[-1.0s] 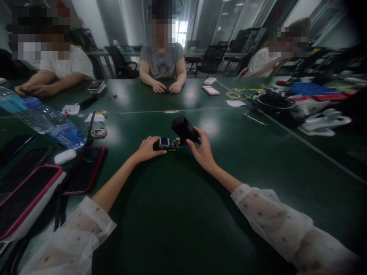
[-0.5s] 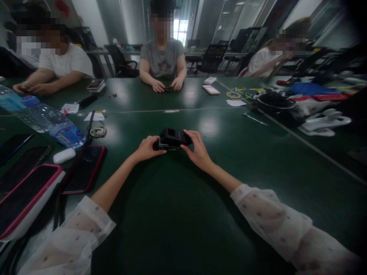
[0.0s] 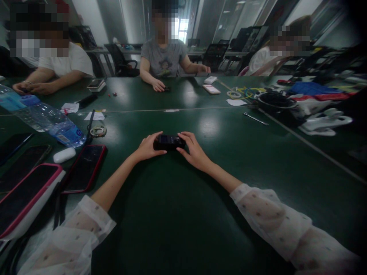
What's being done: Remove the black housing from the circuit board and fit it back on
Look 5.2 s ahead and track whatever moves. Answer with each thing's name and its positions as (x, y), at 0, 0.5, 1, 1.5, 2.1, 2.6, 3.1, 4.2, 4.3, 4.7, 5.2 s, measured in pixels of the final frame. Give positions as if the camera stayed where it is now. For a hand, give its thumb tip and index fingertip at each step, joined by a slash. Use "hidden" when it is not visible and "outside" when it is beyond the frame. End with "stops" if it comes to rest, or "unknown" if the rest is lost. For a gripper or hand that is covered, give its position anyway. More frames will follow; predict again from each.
black plastic housing: (171, 141) (172, 143) (171, 143) (172, 143) (171, 144) (169, 145) (169, 152) (169, 151) (168, 152) (172, 147) (194, 135)
left hand: (166, 152)/(163, 133) (166, 152)/(165, 134) (166, 152)/(165, 135) (166, 152)/(165, 135) (166, 153)/(162, 140) (165, 154)/(161, 142) (163, 163)/(160, 149) (161, 163)/(157, 146) stops
right hand: (180, 148)/(178, 134) (180, 146)/(180, 133) (179, 149)/(178, 134) (179, 151)/(178, 136) (178, 152)/(177, 138) (177, 153)/(177, 139) (177, 162)/(176, 146) (175, 161)/(177, 145) (175, 161)/(177, 145) (179, 156)/(182, 141) (194, 142)/(204, 133)

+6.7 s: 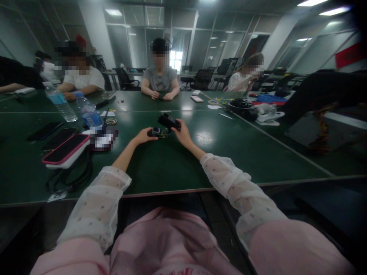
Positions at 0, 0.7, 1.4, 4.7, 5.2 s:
black plastic housing: (169, 121) (162, 133) (161, 133) (185, 125) (185, 125)
right hand: (173, 128)/(176, 120) (167, 138)/(167, 127) (167, 139)/(166, 127) (185, 128)/(192, 124) (186, 129)/(192, 124)

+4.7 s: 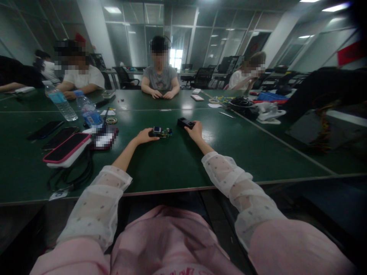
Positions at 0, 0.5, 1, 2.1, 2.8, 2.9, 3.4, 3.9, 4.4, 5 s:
black plastic housing: (186, 124) (186, 124) (186, 124) (165, 128) (162, 132) (162, 132) (163, 132) (163, 132) (165, 130) (180, 119)
right hand: (186, 127)/(193, 122) (186, 128)/(193, 122) (186, 128)/(192, 123) (169, 132)/(170, 123) (168, 138)/(167, 125) (168, 138)/(168, 124) (168, 137)/(169, 126) (169, 138)/(169, 128) (169, 136)/(170, 127) (180, 125)/(186, 118)

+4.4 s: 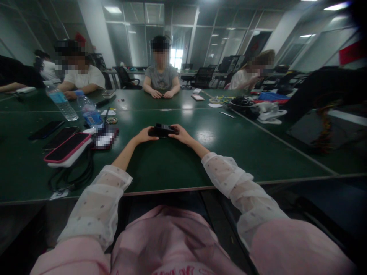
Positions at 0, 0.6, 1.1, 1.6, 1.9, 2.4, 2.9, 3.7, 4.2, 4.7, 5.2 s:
black plastic housing: (165, 130) (180, 119) (184, 123) (184, 123) (184, 123) (184, 123) (173, 119) (163, 131) stops
right hand: (169, 136)/(171, 127) (181, 124)/(187, 118) (184, 127)/(192, 122) (185, 125)/(191, 121) (184, 127)/(190, 122) (185, 128)/(190, 122) (176, 125)/(180, 119) (169, 136)/(169, 127) stops

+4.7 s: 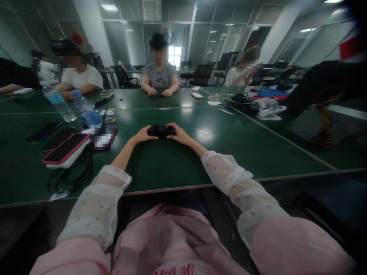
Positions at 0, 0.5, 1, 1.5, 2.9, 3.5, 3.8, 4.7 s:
black plastic housing: (162, 131) (163, 130) (164, 130) (164, 130) (163, 130) (165, 129) (165, 126) (182, 123)
right hand: (168, 137)/(167, 127) (170, 136)/(169, 126) (170, 136)/(169, 126) (171, 137)/(169, 126) (169, 137)/(168, 126) (168, 135)/(169, 125) (169, 132)/(171, 123) (180, 128)/(189, 120)

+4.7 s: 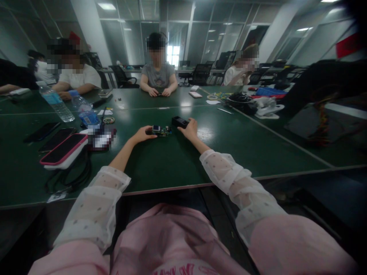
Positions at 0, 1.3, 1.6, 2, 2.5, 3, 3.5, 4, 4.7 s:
black plastic housing: (181, 122) (167, 122) (163, 128) (162, 130) (161, 130) (162, 130) (161, 129) (162, 129) (164, 126)
right hand: (179, 128)/(188, 119) (171, 127)/(172, 118) (168, 134)/(167, 124) (167, 136)/(167, 126) (167, 135)/(167, 126) (168, 134)/(166, 124) (168, 134)/(167, 123) (168, 133)/(167, 123) (169, 131)/(169, 120)

